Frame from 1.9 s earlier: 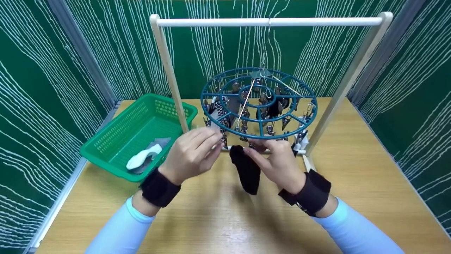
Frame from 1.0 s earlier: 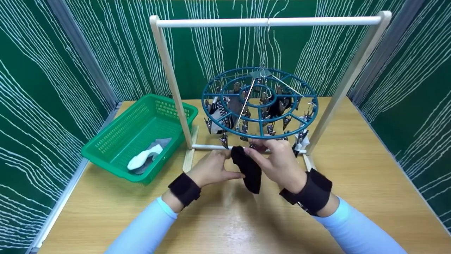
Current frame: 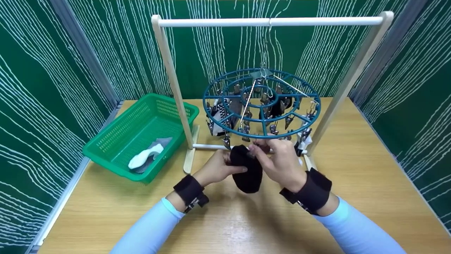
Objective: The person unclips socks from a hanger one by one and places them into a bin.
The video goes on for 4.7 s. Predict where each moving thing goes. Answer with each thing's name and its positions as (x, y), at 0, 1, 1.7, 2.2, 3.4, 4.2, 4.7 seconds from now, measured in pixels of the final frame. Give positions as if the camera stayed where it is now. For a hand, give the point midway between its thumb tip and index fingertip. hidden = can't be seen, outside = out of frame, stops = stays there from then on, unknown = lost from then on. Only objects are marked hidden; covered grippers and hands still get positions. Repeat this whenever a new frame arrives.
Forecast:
black sock: (247, 169) (217, 166) (162, 133) (142, 129) (144, 148) (150, 158) (150, 156)
left hand: (256, 165) (222, 164) (168, 128) (152, 123) (153, 137) (171, 147) (162, 120)

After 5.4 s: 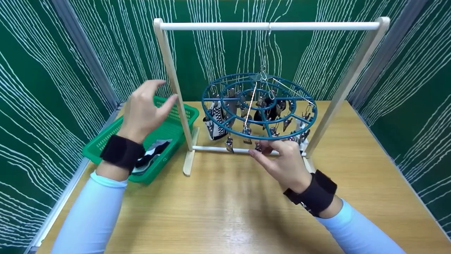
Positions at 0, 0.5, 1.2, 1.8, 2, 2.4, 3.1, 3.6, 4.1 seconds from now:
left hand: (181, 88) (236, 123) (244, 127) (237, 125) (235, 124) (232, 121) (228, 119) (244, 125) (261, 132)
right hand: (262, 147) (260, 147) (260, 148) (277, 148) (293, 143) (308, 131) (301, 132) (292, 134) (278, 136)

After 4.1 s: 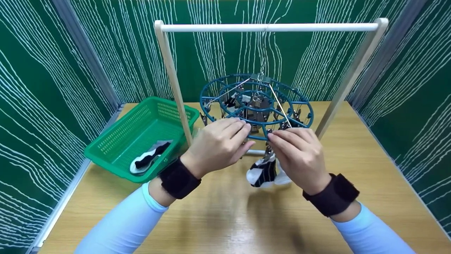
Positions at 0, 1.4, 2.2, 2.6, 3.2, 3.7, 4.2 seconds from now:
black and white striped sock: (264, 172) (264, 172) (251, 174) (248, 172) (256, 176) stops
left hand: (261, 133) (249, 126) (248, 126) (251, 130) (245, 158) (251, 164) (257, 170)
right hand: (278, 136) (270, 151) (263, 148) (261, 150) stops

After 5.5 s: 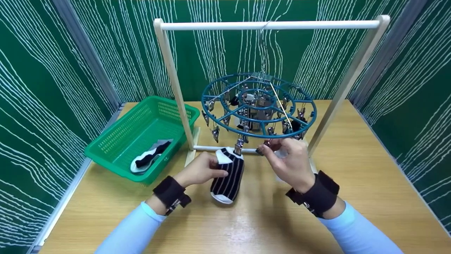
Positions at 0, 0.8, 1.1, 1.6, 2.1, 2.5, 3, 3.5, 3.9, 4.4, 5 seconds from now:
black and white striped sock: (228, 176) (181, 149) (165, 136) (144, 126) (138, 128) (133, 132) (150, 138) (153, 151) (146, 156) stops
left hand: (235, 172) (189, 149) (166, 139) (147, 125) (143, 122) (140, 123) (154, 139) (164, 156) (169, 144) (172, 105) (203, 102)

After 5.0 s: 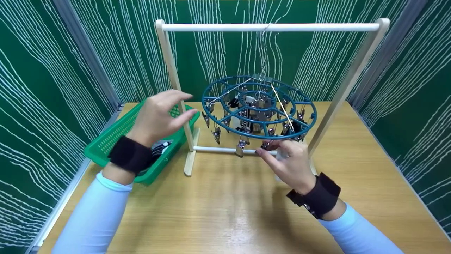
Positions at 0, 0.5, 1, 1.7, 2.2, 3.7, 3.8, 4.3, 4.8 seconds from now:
left hand: (203, 103) (249, 129) (259, 136) (250, 127) (243, 124) (232, 122) (239, 127) stops
right hand: (271, 148) (269, 147) (269, 147) (269, 147) (287, 143) (293, 137) (292, 137) (286, 137) (284, 143)

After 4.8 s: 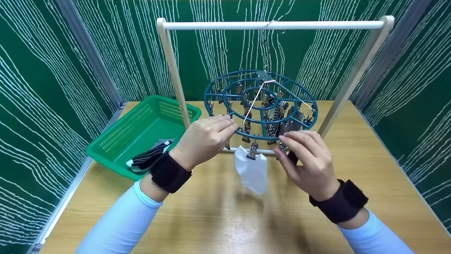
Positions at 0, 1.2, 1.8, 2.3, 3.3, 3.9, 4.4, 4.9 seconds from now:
white sock: (251, 171) (248, 170) (250, 169) (249, 172) (250, 170) (249, 171) (246, 175) (233, 178)
left hand: (244, 125) (243, 125) (241, 128) (240, 157) (260, 166) (258, 166) (253, 173) (240, 177)
right hand: (286, 143) (259, 146) (258, 147) (257, 147) (259, 148) (261, 147) (263, 146) (266, 146)

